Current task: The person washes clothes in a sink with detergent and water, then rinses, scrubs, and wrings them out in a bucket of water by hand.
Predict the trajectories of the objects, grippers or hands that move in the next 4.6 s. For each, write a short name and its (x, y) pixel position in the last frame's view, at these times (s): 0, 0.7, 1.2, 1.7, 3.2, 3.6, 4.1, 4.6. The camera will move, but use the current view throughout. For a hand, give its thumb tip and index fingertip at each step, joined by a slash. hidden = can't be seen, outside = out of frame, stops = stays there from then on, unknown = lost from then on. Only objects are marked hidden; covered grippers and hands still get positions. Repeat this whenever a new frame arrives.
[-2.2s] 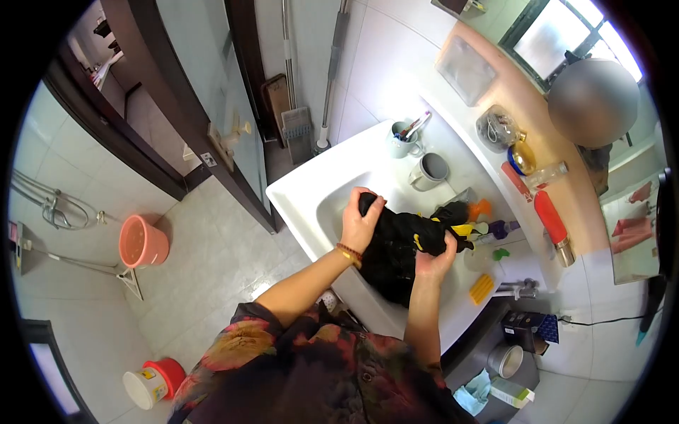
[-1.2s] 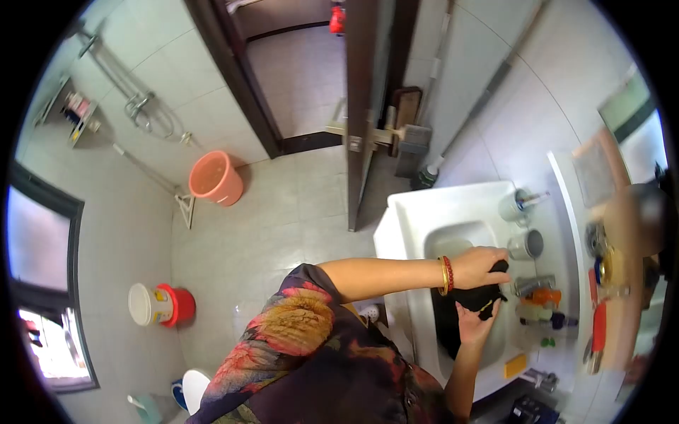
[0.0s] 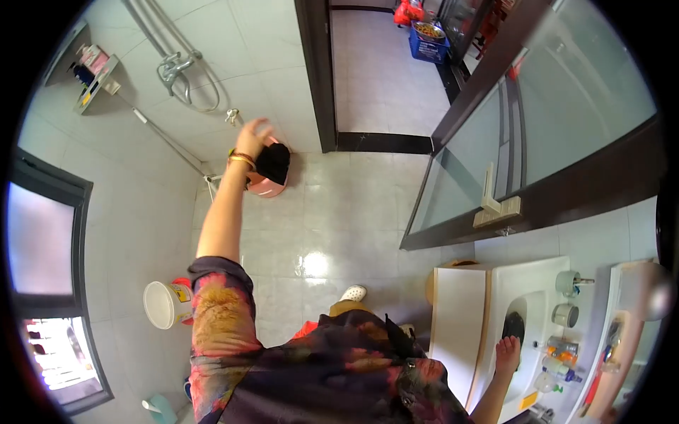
black trousers: (513, 326) (513, 326) (509, 350) (504, 351) (528, 360) (521, 358) (573, 370) hidden
left hand: (271, 127)/(266, 119) (506, 321)/(511, 314) (519, 340)/(526, 327) (517, 332)/(515, 328) (526, 357)/(546, 349) (538, 360)/(544, 346) (607, 372)/(612, 360) unknown
right hand: (519, 336)/(513, 335) (511, 368)/(521, 367) (512, 355)/(518, 355) (510, 350)/(511, 350) (531, 359)/(537, 351) (497, 369)/(510, 364) (562, 398)/(570, 394) unknown

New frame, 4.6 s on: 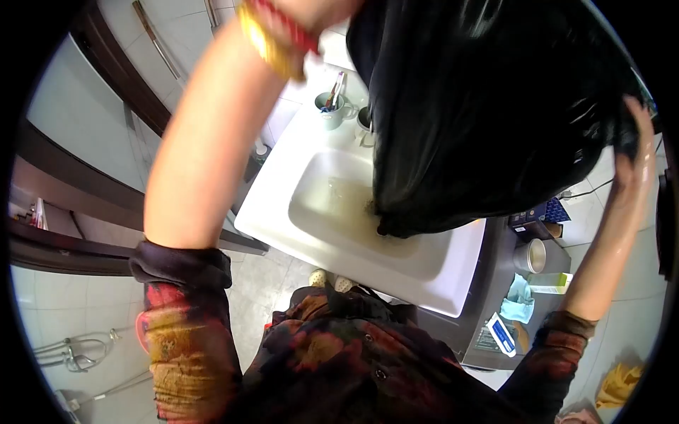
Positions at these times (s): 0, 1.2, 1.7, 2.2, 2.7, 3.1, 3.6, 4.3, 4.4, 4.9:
black trousers: hidden (372, 211) (369, 188) (360, 204) (367, 208) (370, 186) (352, 198) (355, 195) (355, 187) (350, 189)

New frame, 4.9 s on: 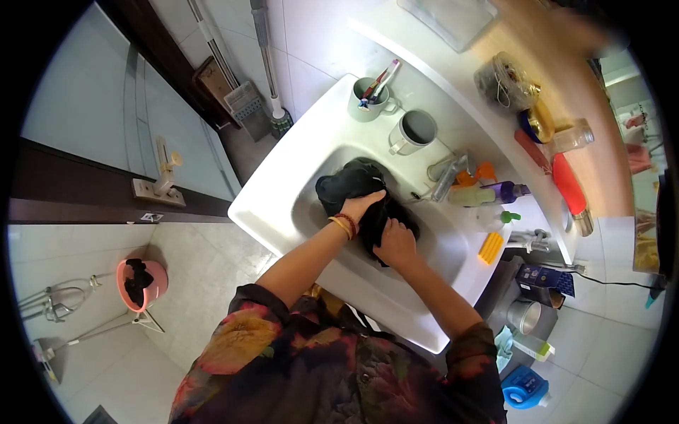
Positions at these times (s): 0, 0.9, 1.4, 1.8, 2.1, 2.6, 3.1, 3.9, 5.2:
black trousers: (369, 204) (379, 215) (385, 215) (380, 195) (376, 201) (395, 220) (416, 122) (305, 217) (370, 180)
left hand: (380, 190)/(380, 190) (371, 184)/(389, 189) (382, 199)/(387, 192) (391, 219)/(405, 214) (366, 235)/(376, 233) (384, 224)/(397, 188) (405, 50)/(445, 65) (267, 138)/(300, 122) (378, 235)/(395, 185)
right hand: (374, 246)/(387, 218) (416, 227)/(398, 212) (423, 234)/(428, 220) (357, 259)/(355, 253) (362, 242)/(360, 237) (427, 202)/(426, 189) (414, 230)/(383, 237) (405, 214)/(393, 202) (410, 214)/(390, 211)

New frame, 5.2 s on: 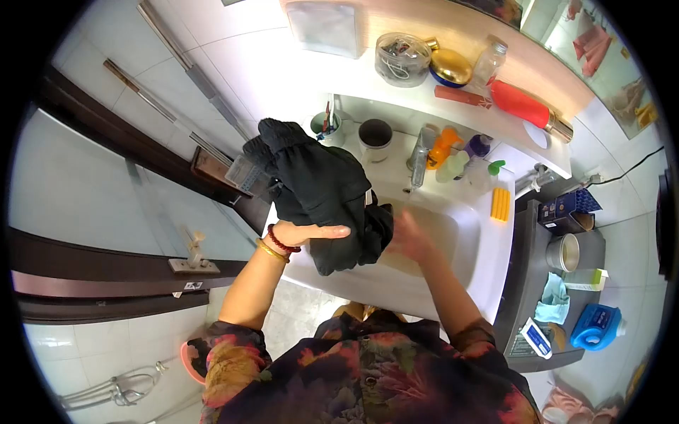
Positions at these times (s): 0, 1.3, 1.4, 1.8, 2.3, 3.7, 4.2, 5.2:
black trousers: (321, 193) (316, 197) (311, 208) (316, 183) (319, 182) (321, 168) (341, 180) (221, 240)
left hand: (342, 230)/(347, 189) (327, 175)/(342, 163) (340, 197)/(346, 188) (312, 179)/(320, 175) (349, 192)/(354, 179) (331, 173)/(340, 167) (371, 210)/(367, 185) (209, 249)/(209, 211)
right hand: (399, 208)/(384, 214) (367, 224)/(345, 229) (383, 213)/(361, 212) (391, 213)/(396, 213) (371, 207)/(372, 183) (365, 257)/(368, 248) (334, 274)/(335, 267) (415, 186)/(409, 160)

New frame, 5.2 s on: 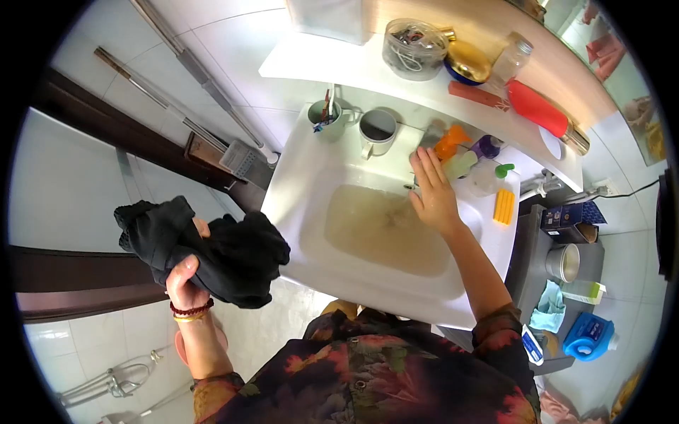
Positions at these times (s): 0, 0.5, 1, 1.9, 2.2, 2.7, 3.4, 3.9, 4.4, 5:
black trousers: (207, 249) (206, 322) (210, 335) (275, 403) (237, 398) (183, 357) (194, 350) stops
left hand: (192, 265)/(192, 219) (195, 332)/(181, 290) (200, 335)/(176, 305) (247, 410)/(240, 410) (198, 411)/(192, 411) (177, 389)/(172, 388) (211, 356)/(216, 360) (267, 313)/(268, 317) (303, 301)/(302, 301) (263, 309)/(263, 308)
right hand: (419, 188)/(414, 160) (399, 231)/(400, 227) (397, 221)/(402, 218) (394, 221)/(400, 219) (401, 228)/(402, 224) (367, 260)/(372, 253) (337, 275)/(346, 271) (394, 300)/(393, 292) (432, 339)/(433, 333) (400, 336)/(403, 328)

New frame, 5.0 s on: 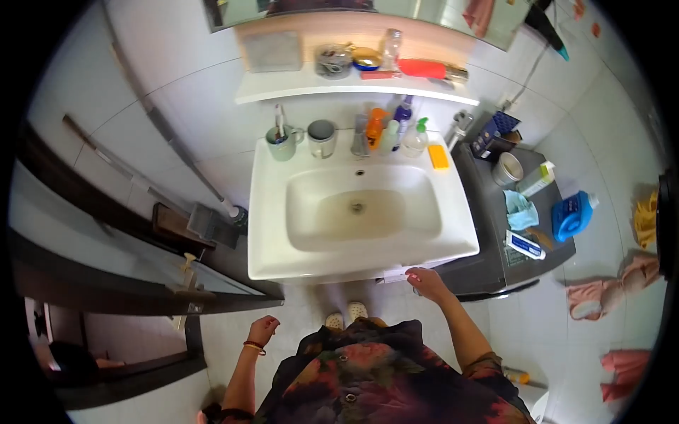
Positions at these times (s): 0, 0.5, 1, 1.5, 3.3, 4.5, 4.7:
left hand: (278, 319)/(278, 321) (274, 349)/(273, 351) (298, 403)/(298, 403) outside unknown
right hand: (409, 276)/(408, 271) (394, 272)/(391, 267) (363, 274)/(359, 272) (272, 364)/(269, 359) unknown

